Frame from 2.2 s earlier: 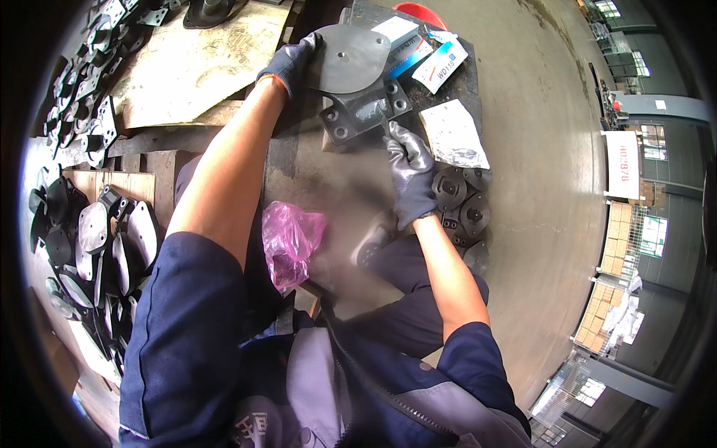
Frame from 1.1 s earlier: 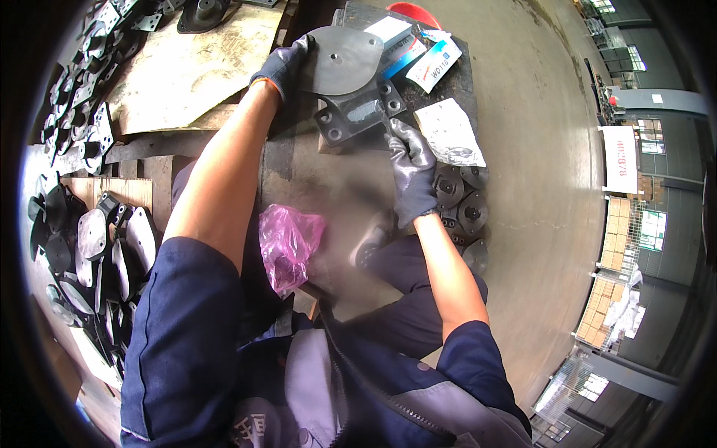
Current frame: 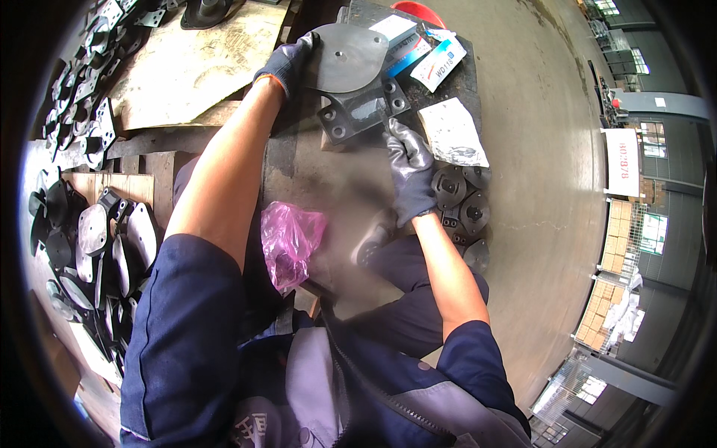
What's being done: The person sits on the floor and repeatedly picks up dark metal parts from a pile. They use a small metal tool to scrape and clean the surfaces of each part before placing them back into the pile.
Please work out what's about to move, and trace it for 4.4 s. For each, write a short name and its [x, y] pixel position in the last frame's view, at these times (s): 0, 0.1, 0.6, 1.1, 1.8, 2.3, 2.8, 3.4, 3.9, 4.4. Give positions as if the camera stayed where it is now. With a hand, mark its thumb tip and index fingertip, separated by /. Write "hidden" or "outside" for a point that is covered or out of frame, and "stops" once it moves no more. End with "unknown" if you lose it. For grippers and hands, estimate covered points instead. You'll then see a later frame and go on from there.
small flat metal scraper: [388, 121] [383, 121] [370, 128] [360, 141] [390, 127] [373, 134] [389, 120] [351, 132] [370, 128] [388, 122]
right hand: [390, 142]/[393, 128] [388, 143]/[389, 131] [380, 146]/[377, 137] [379, 156]/[377, 138] [403, 138]/[396, 130] [377, 151]/[380, 135] [392, 140]/[397, 127] [370, 155]/[366, 144] [381, 143]/[378, 136] [392, 140]/[392, 128]

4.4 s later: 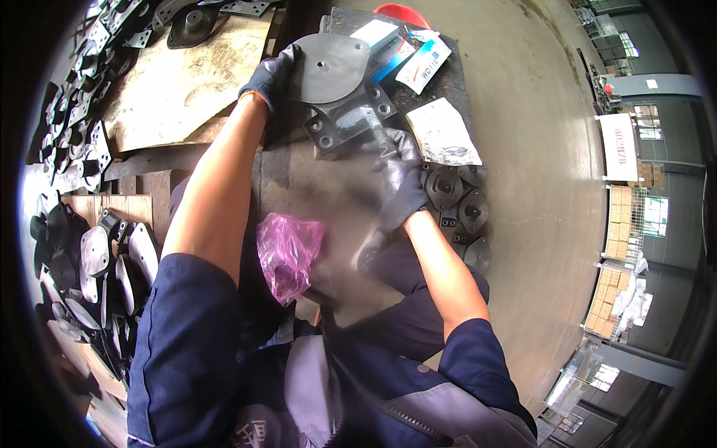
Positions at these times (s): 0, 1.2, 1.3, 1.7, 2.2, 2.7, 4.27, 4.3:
small flat metal scraper: [376, 128] [372, 127] [371, 127] [357, 134] [374, 131] [365, 130] stops
right hand: [381, 145]/[381, 133] [381, 149]/[378, 132] [378, 153]/[376, 135] [365, 152]/[361, 143] [376, 151]/[381, 131] [376, 153]/[373, 137] stops

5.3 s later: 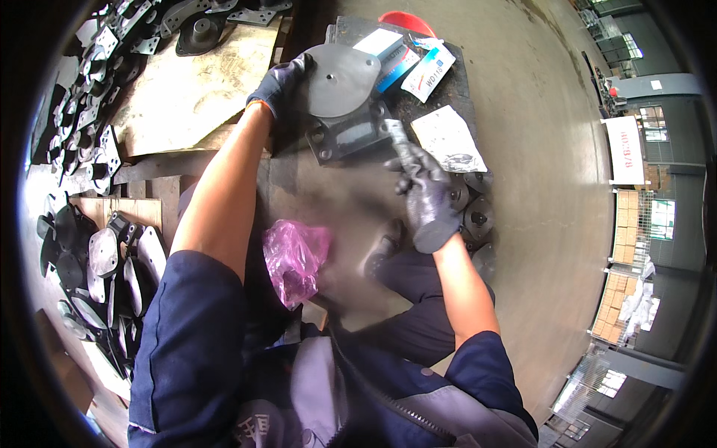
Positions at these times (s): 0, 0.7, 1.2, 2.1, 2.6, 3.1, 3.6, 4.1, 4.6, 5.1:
small flat metal scraper: [399, 138] [462, 118] [458, 104] [437, 118] [422, 122] [348, 100] [350, 97] [354, 96] [361, 97] [365, 115]
left hand: [310, 56]/[315, 72] [318, 56]/[323, 66] [301, 82]/[304, 71] [313, 57]/[313, 72] [336, 51]/[333, 62] [336, 57]/[335, 60] [339, 55]/[331, 62] stops
right hand: [413, 157]/[406, 144] [465, 137]/[452, 128] [460, 120]/[446, 115] [453, 135]/[441, 131] [440, 140]/[430, 128] [370, 103]/[366, 97] [375, 109]/[378, 107] [393, 106]/[384, 94] [384, 116]/[381, 99] [382, 133]/[361, 110]

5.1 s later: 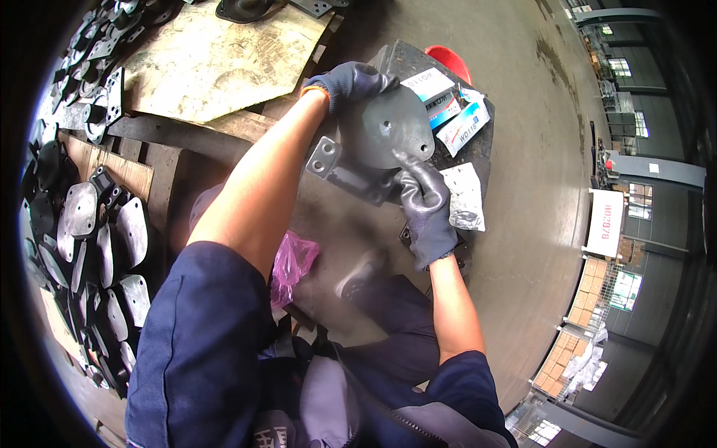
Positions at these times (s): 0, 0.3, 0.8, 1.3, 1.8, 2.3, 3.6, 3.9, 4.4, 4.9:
small flat metal scraper: [402, 158] [408, 151] [402, 152] [398, 153] [379, 152] [384, 143] [383, 146] [361, 154] [381, 148] [427, 165]
left hand: [396, 83]/[377, 85] [395, 83]/[378, 86] [394, 83]/[378, 87] [373, 80]/[367, 93] [368, 89]/[366, 97] [367, 83]/[361, 95] [381, 90]/[371, 105] [373, 80]/[369, 96] [372, 82]/[368, 100] [371, 97]/[372, 108]
right hand: [413, 181]/[401, 153] [416, 164]/[413, 149] [411, 173]/[419, 171] [397, 173]/[403, 172] [387, 173]/[388, 179] [382, 169]/[383, 169] [373, 164]/[385, 170] [366, 170]/[372, 169] [382, 172]/[384, 171] [422, 189]/[429, 183]

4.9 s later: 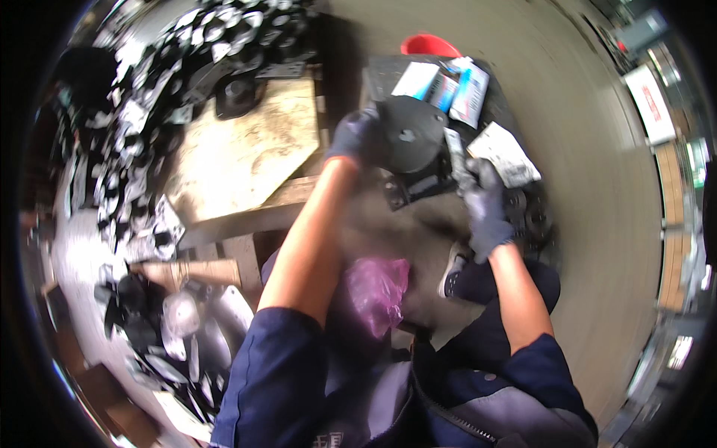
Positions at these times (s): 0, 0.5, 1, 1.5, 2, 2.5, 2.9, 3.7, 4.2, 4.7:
dark metal mount with oval plate: [409, 143] [420, 143] [402, 104] [150, 320] [216, 447] [249, 441] [254, 441] hidden hidden hidden
small flat metal scraper: [455, 150] [459, 125] [488, 102] [514, 103] [536, 103] [515, 33] [532, 75] [550, 140] [548, 157] [546, 155]
dark metal mount with wide six-hole flange: [233, 92] [233, 92] [233, 92] [233, 92] [233, 92] [233, 92] [233, 92] [233, 92] [225, 88] [259, 141]
left hand: [379, 119]/[385, 128] [400, 109]/[395, 120] [403, 88]/[390, 105] [145, 332]/[156, 335] outside outside outside [164, 246]/[163, 248] [255, 74]/[242, 78] [267, 137]/[259, 136]
right hand: [462, 173]/[464, 166] [460, 130]/[446, 123] [480, 137]/[473, 102] [501, 137]/[497, 110] [491, 142]/[490, 107] [514, 114]/[504, 92] [559, 106]/[544, 91] [550, 159]/[540, 142] [549, 174]/[540, 160] [542, 173]/[537, 163]

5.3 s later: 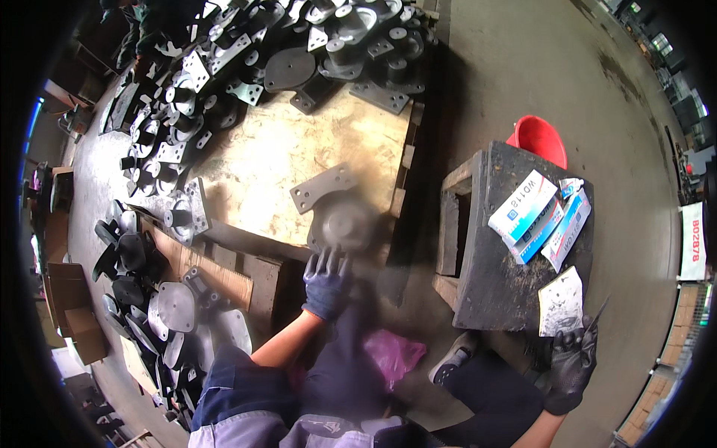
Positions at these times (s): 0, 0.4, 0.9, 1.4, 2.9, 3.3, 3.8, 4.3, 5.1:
dark metal mount with wide six-hole flange: [338, 215] [338, 215] [351, 214] [351, 214] [351, 214] [344, 211] [347, 208] [353, 187] [373, 175]
dark metal mount with post and rectangular flange: [390, 83] [390, 83] [390, 83] [395, 80] [219, 175] stops
left hand: [350, 275]/[351, 254] [346, 244]/[343, 242] [407, 241]/[406, 231] [402, 95]/[398, 92] [314, 262]/[318, 247] [371, 237]/[345, 204] [367, 220]/[349, 196] [379, 185]/[354, 166] [364, 191]/[373, 186]

